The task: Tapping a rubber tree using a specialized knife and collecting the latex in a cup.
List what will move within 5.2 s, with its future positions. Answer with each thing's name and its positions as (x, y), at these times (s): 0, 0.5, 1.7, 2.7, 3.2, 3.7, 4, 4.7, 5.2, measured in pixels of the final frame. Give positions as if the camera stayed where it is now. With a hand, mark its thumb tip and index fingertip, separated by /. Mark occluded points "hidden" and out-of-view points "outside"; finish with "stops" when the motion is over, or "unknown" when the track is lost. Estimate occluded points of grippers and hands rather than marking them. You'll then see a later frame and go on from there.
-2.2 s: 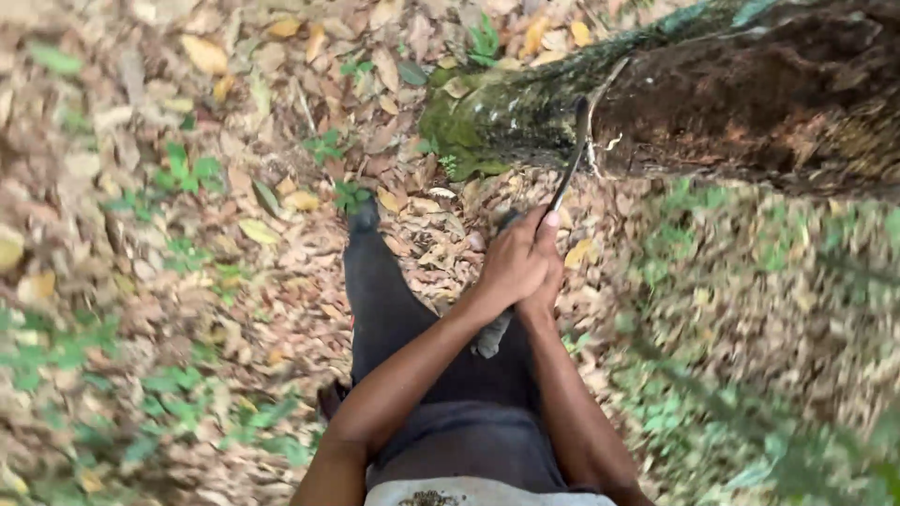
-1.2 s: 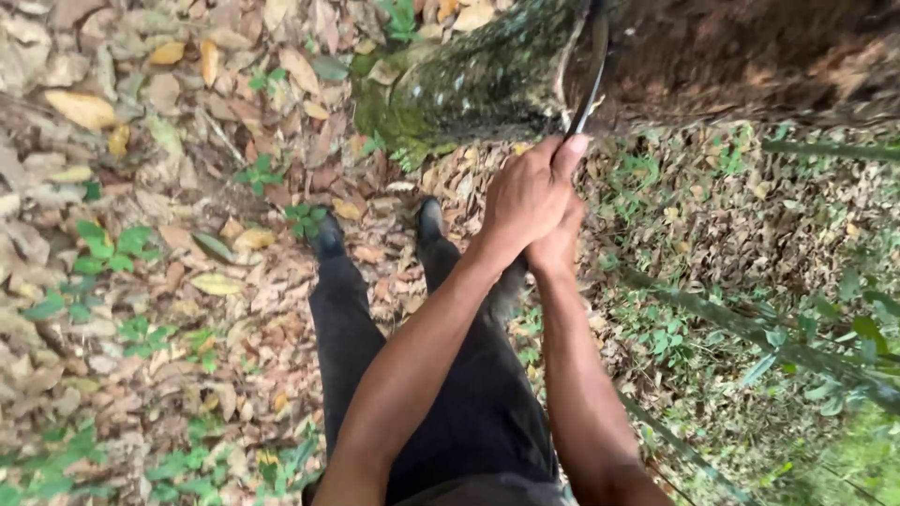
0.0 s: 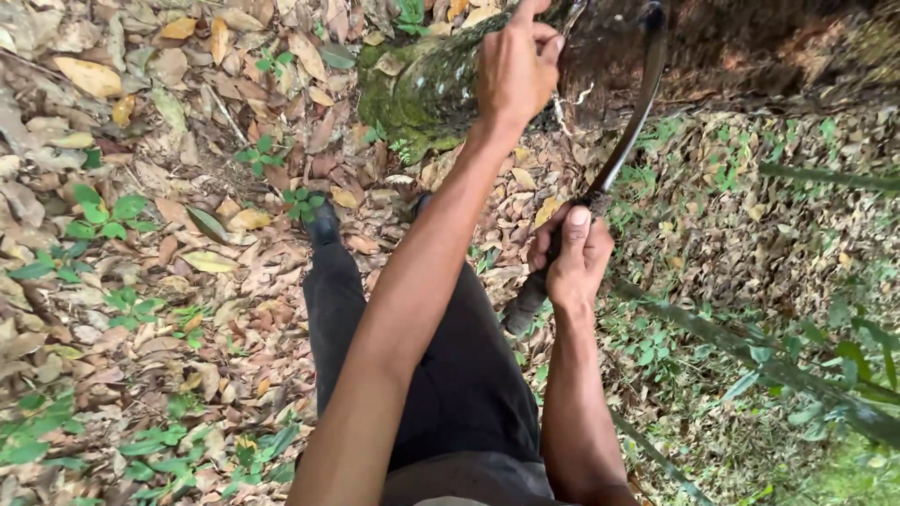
curved rubber tapping knife: (593, 197) (539, 138) (560, 191) (606, 172) (612, 163) (608, 193) (561, 141) (641, 176) (604, 174)
stringy dried latex strips: (565, 34) (438, 119) (565, 121) (571, 147) (581, 167) (560, 194) (560, 246) (528, 231) (591, 211)
left hand: (551, 39)/outside (424, 96)/(410, 64) (574, 196)/(561, 181) (607, 177)/(590, 169) (616, 181)/(614, 159) (547, 227)/(542, 234) (547, 265)/(546, 282) (494, 263)/(491, 267) (611, 202)/(578, 188)
right hand: (581, 212)/(554, 222) (521, 144)/(519, 163) (536, 223)/(545, 201) (607, 193)/(603, 197) (600, 182)/(602, 184) (607, 202)/(603, 212) (564, 160)/(556, 136) (632, 200)/(620, 168) (603, 175)/(598, 183)

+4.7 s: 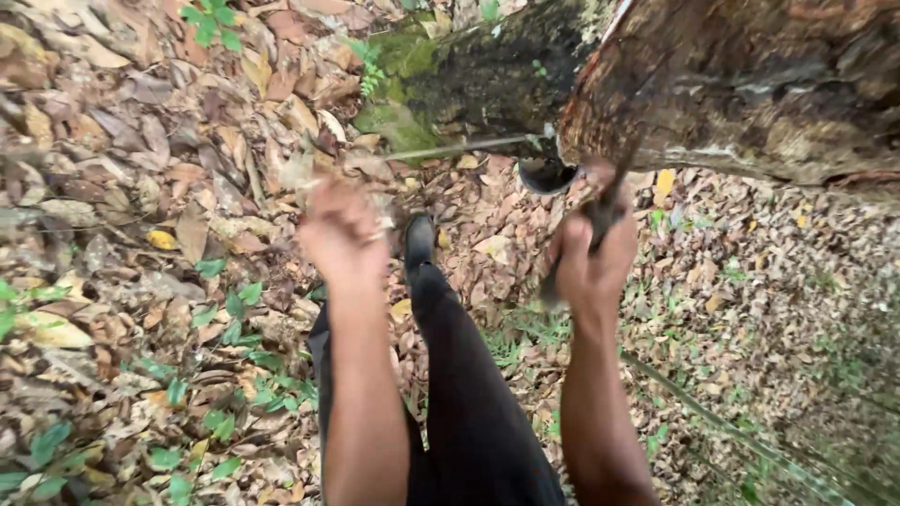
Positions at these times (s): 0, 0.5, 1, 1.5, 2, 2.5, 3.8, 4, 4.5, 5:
curved rubber tapping knife: (605, 208) (551, 203) (528, 239) (501, 302) (598, 247) (570, 211) (555, 234) (564, 218) (560, 216) (515, 291)
stringy dried latex strips: (422, 155) (537, 163) (540, 172) (540, 191) (544, 180) (547, 170) (548, 178) (556, 176) (555, 178) (536, 219)
left hand: (332, 187)/(324, 180) (547, 209)/(520, 175) (542, 228)/(519, 235) (516, 290)/(504, 298) (551, 77)/(539, 56) (555, 202)/(554, 187) (556, 242)/(550, 249) (561, 231)/(555, 242) (554, 235)/(550, 236) (524, 290)/(521, 293)
right hand: (579, 217)/(580, 196) (538, 220)/(519, 237) (500, 253)/(499, 249) (488, 317)/(500, 292) (585, 265)/(558, 267) (542, 226)/(534, 236) (548, 274)/(527, 269) (534, 261)/(519, 260) (521, 271)/(521, 267) (525, 302)/(513, 298)

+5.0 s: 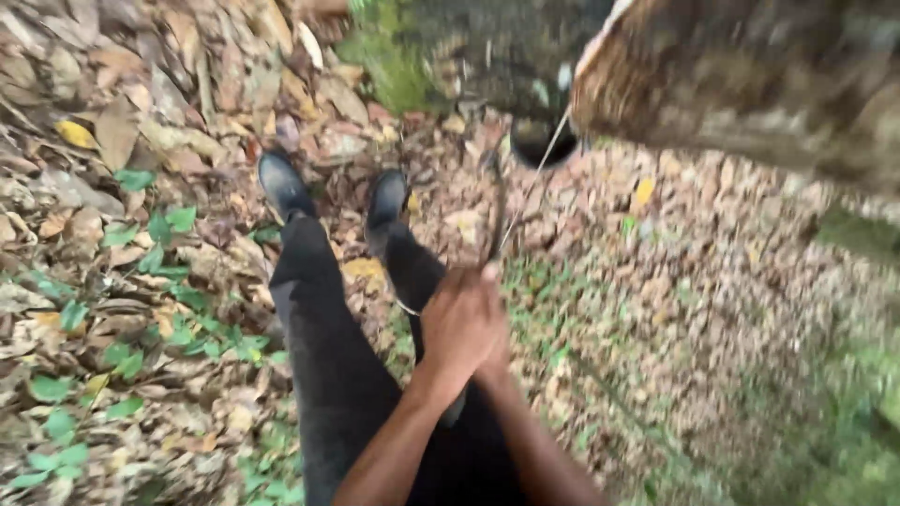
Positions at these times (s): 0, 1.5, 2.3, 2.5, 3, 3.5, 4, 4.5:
curved rubber tapping knife: (488, 270) (594, 205) (607, 181) (619, 215) (636, 178) (646, 160) (634, 154) (642, 140)
stringy dried latex strips: (532, 190) (546, 204) (587, 198) (592, 210) (597, 177) (609, 161) (603, 153) (618, 142)
left hand: (501, 269)/(496, 273) (529, 273)/(530, 280) (606, 230)/(587, 210) (626, 258)/(611, 238) (643, 223)/(631, 208) (646, 197)/(628, 174) (639, 181)/(614, 164) (656, 176)/(647, 161)
right hand: (495, 285)/(482, 279) (572, 222)/(576, 213) (608, 192)/(597, 198) (612, 190)/(599, 197) (646, 186)/(632, 194) (641, 152)/(640, 146) (631, 167)/(628, 171) (648, 150)/(635, 157)

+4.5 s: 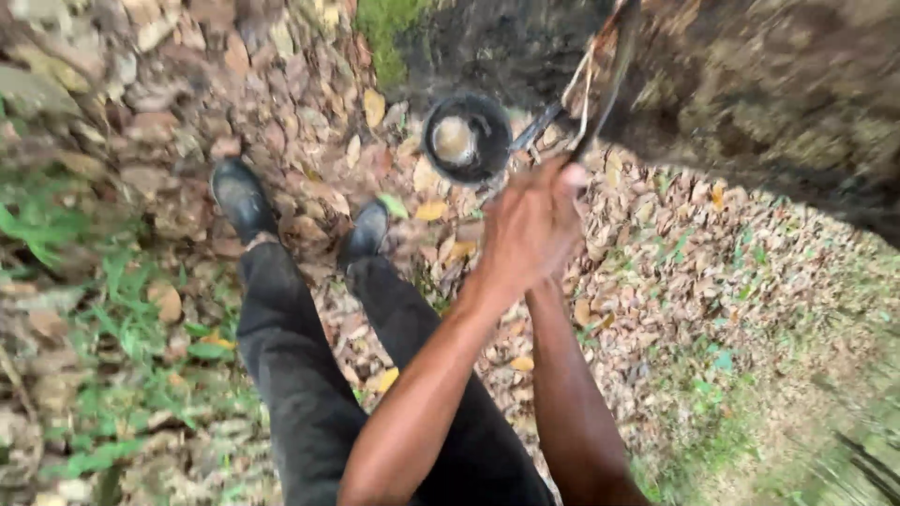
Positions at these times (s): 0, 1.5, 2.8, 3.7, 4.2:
curved rubber tapping knife: (571, 166) (543, 165) (567, 166) (556, 154) (564, 164)
stringy dried latex strips: (584, 105) (535, 107) (556, 85) (557, 98) (558, 97)
left hand: (565, 195)/(564, 180) (548, 180)/(523, 146) (570, 187)/(562, 182) (549, 176)/(553, 173) (562, 183)/(560, 184)
right hand: (541, 208)/(525, 204) (526, 199)/(511, 212) (534, 263)/(520, 268) (539, 239)/(525, 247) (520, 214)/(506, 221)

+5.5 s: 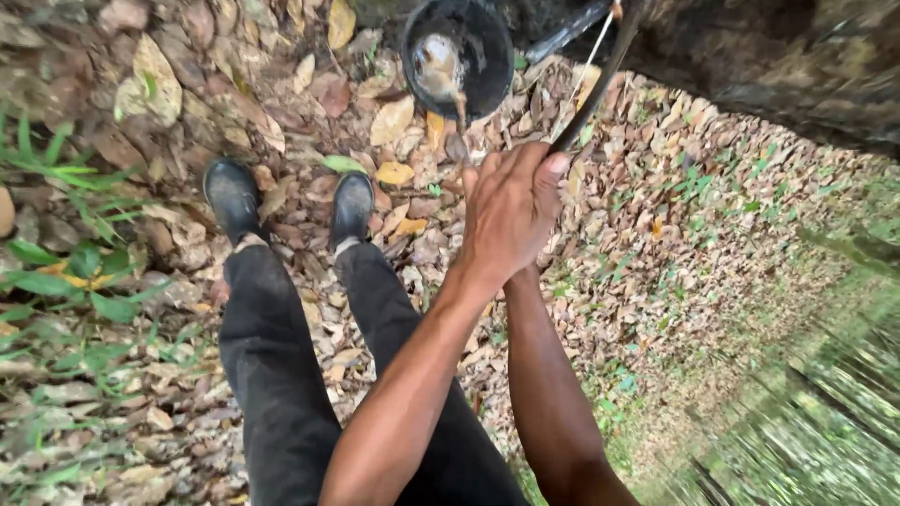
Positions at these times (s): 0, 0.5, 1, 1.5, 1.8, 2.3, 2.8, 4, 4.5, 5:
curved rubber tapping knife: (554, 152) (565, 171) (566, 193) (619, 242) (539, 143) (438, 234) (510, 232) (611, 246) (634, 252) (655, 278)
black latex collection cup: (457, 58) (457, 58) (457, 58) (457, 58) (457, 58) (457, 58) (457, 58) (457, 58) (454, 68) (500, 124)
stringy dried latex strips: (588, 63) (590, 64) (570, 57) (548, 50) (408, 173) (357, 240) (439, 234) (561, 225) (581, 229) (592, 246)
left hand: (561, 163)/(553, 160) (569, 185)/(564, 186) (574, 201)/(566, 183) (523, 71)/(533, 48) (351, 200)/(367, 215) (302, 211)/(323, 223) (399, 181)/(425, 175) outside (420, 101)/(388, 42) (440, 132)/(452, 149)
right hand: (554, 190)/(528, 199) (554, 178)/(525, 186) (556, 210)/(534, 228) (569, 238)/(563, 256) (500, 137)/(548, 66) (398, 234)/(406, 252) (446, 246)/(474, 251) (545, 228)/(570, 238) (563, 235)/(586, 239) (585, 248)/(610, 256)

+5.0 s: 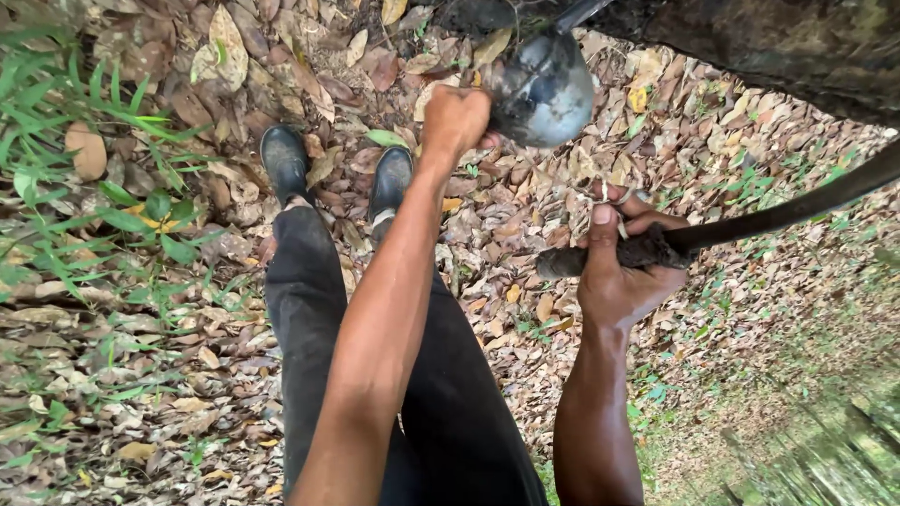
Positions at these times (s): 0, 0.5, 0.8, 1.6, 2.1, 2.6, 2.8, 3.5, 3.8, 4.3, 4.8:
curved rubber tapping knife: (672, 243) (698, 191) (565, 76) (550, 193) (645, 190) (630, 206) (640, 214) (568, 262) hidden hidden hidden
black latex collection cup: (540, 90) (497, 38) (496, 41) (494, 33) (494, 33) (494, 33) (494, 33) (494, 33) (494, 33) hidden hidden
stringy dried latex strips: (607, 201) (618, 154) (495, 38) (485, 25) (485, 25) (485, 25) (485, 25) (485, 25) hidden hidden hidden
left hand: (481, 96)/(491, 114) (458, 71)/(434, 9) (462, 66)/(440, 19) (478, 111)/(473, 105) outside outside outside (1, 124)/(53, 149) unknown
right hand: (606, 210)/(631, 220) (615, 167)/(638, 172) (518, 117)/(546, 61) (512, 190)/(523, 184) (582, 176)/(598, 171) (572, 193)/(586, 188) (578, 199)/(590, 195) (487, 289)/(514, 255) unknown

